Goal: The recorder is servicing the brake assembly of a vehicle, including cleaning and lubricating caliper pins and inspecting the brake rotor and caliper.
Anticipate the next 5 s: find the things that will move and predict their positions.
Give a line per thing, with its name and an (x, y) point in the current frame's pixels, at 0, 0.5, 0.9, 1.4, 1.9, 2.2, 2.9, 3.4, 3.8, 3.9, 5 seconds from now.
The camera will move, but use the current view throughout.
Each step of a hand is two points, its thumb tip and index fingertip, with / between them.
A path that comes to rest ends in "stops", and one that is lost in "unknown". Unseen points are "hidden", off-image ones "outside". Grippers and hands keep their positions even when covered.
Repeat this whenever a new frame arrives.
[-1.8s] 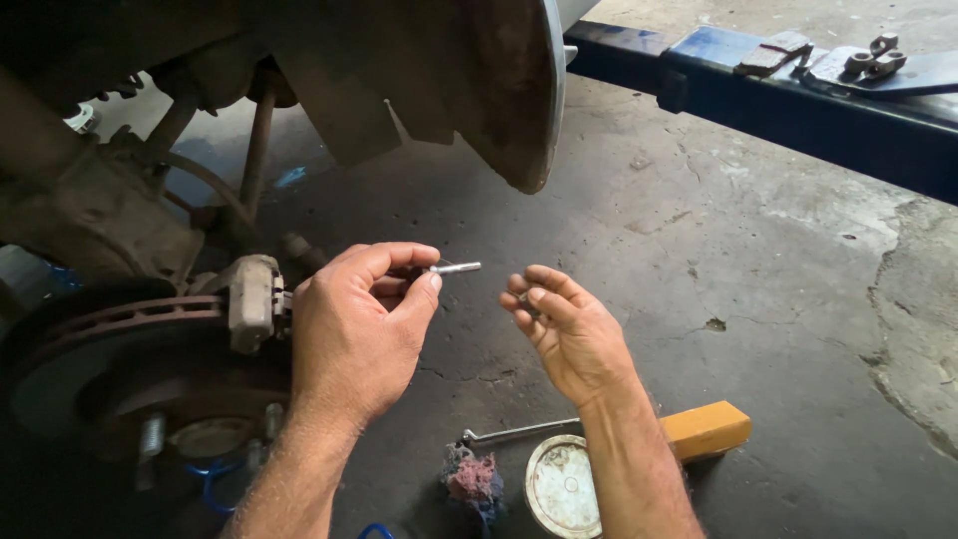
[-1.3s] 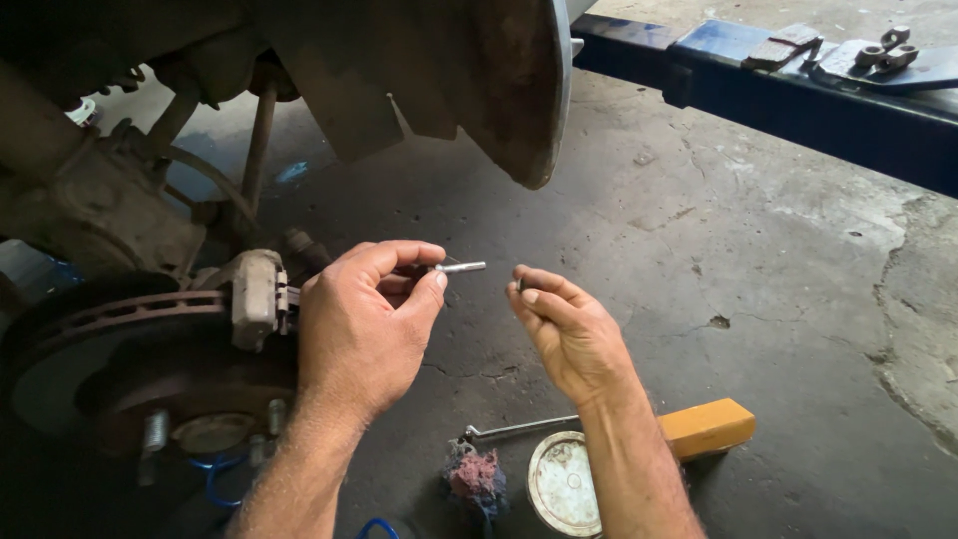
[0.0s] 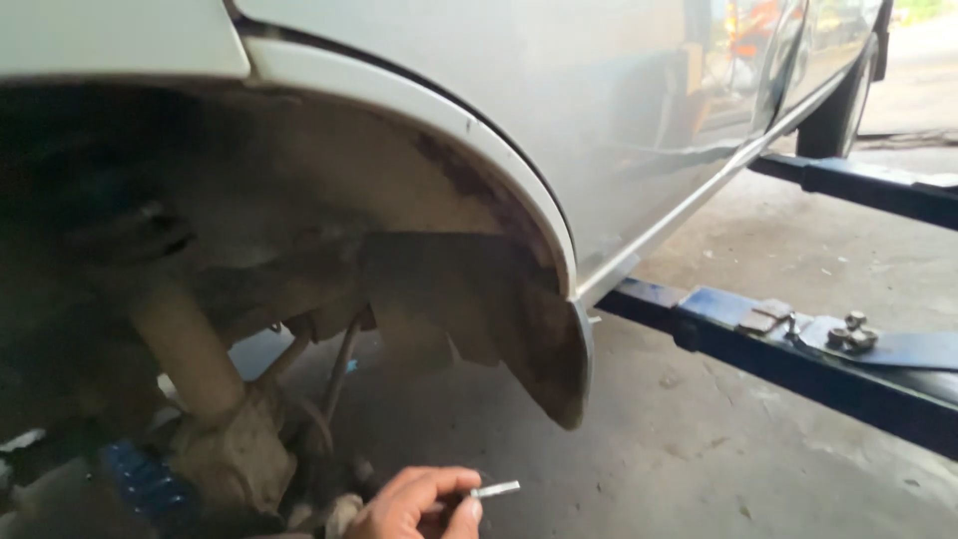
metal caliper slide pin: (491, 490) (492, 490) (504, 504) (501, 507) (512, 521) (511, 533) (519, 516) (517, 518) (521, 509) hidden hidden
small rubber dust boot: hidden (542, 501) (545, 510) (529, 515) (517, 524) (514, 538) (510, 524) (515, 523) (518, 511) hidden hidden
blue and pink rag: outside outside outside outside outside outside outside outside outside outside (518, 459)
left hand: (475, 489)/(467, 467) (477, 503)/(473, 468) (487, 516)/(489, 486) (484, 528)/(487, 495) outside/(504, 509) outside/(513, 521) outside/(494, 505) outside/(505, 516) (537, 532)/(513, 507) (554, 531)/(532, 499) (274, 396)/(277, 374)
right hand: (599, 489)/(606, 461) (544, 514)/(535, 480) (536, 523)/(530, 494) (532, 537)/(529, 511) outside/(518, 510) (523, 537)/(512, 516) outside/(511, 506) outside/(509, 502) (531, 527)/(516, 495) outside/(530, 522) (516, 485)/(526, 448)

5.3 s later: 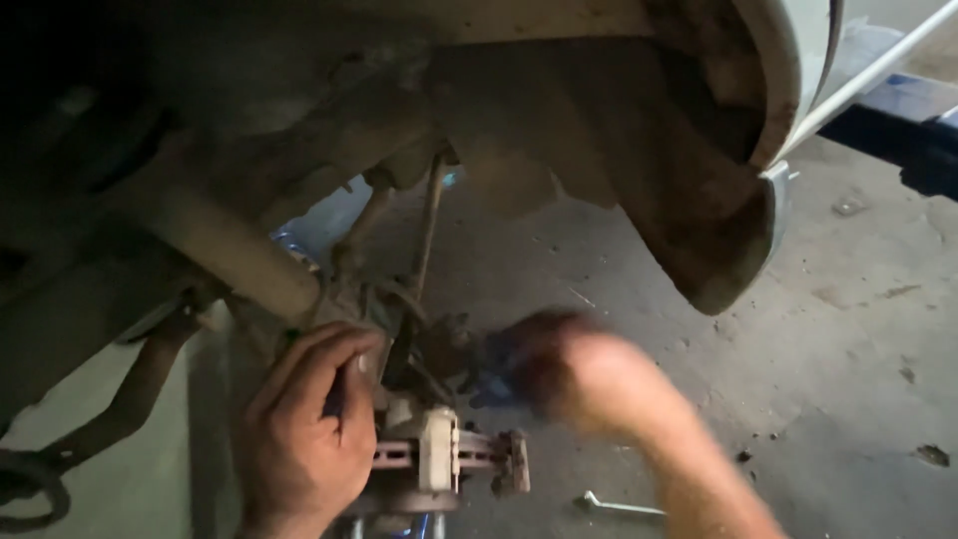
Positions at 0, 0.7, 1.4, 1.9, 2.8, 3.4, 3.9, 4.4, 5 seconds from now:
blue and pink rag: (512, 368) (557, 372) (528, 415) (651, 416) (663, 451) stops
round white grease tub lid: outside outside outside outside (710, 512) (610, 490) (581, 530) stops
left hand: (359, 362)/(364, 338) (341, 346)/(358, 329) (350, 349)/(360, 342) (348, 345)/(364, 334) (349, 348)/(366, 339) (347, 346)/(362, 336) (358, 347)/(372, 340) (370, 352)/(371, 344) (361, 361)/(370, 343)
right hand: (530, 364)/(523, 344) (562, 374)/(565, 365) (535, 387)/(539, 362) (670, 392)/(689, 356) outside/(689, 461) outside/(634, 444) outside (723, 505)/(691, 455) (580, 443)/(545, 400)

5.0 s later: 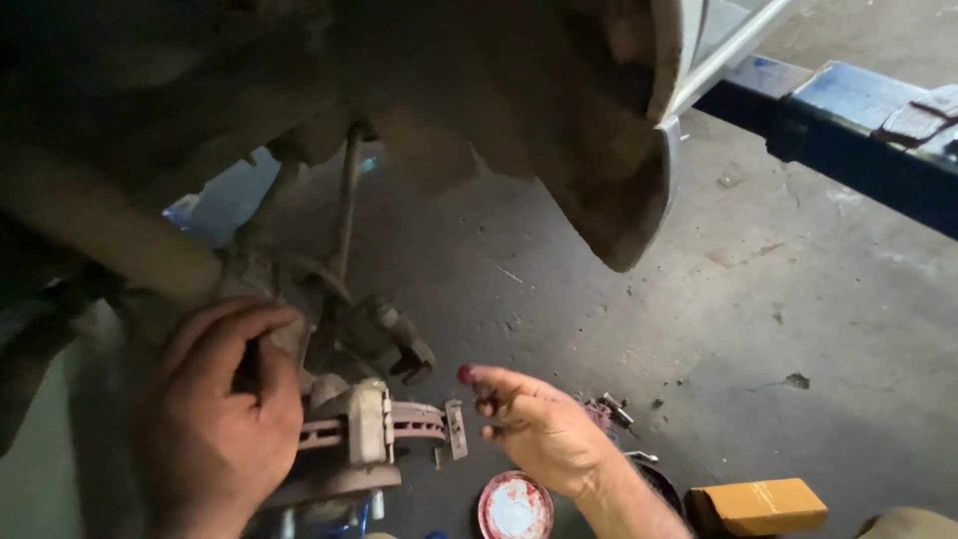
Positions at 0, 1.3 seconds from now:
left hand: (269, 336)/(279, 316) (277, 345)/(288, 336)
right hand: (504, 413)/(470, 377) (484, 434)/(448, 406)

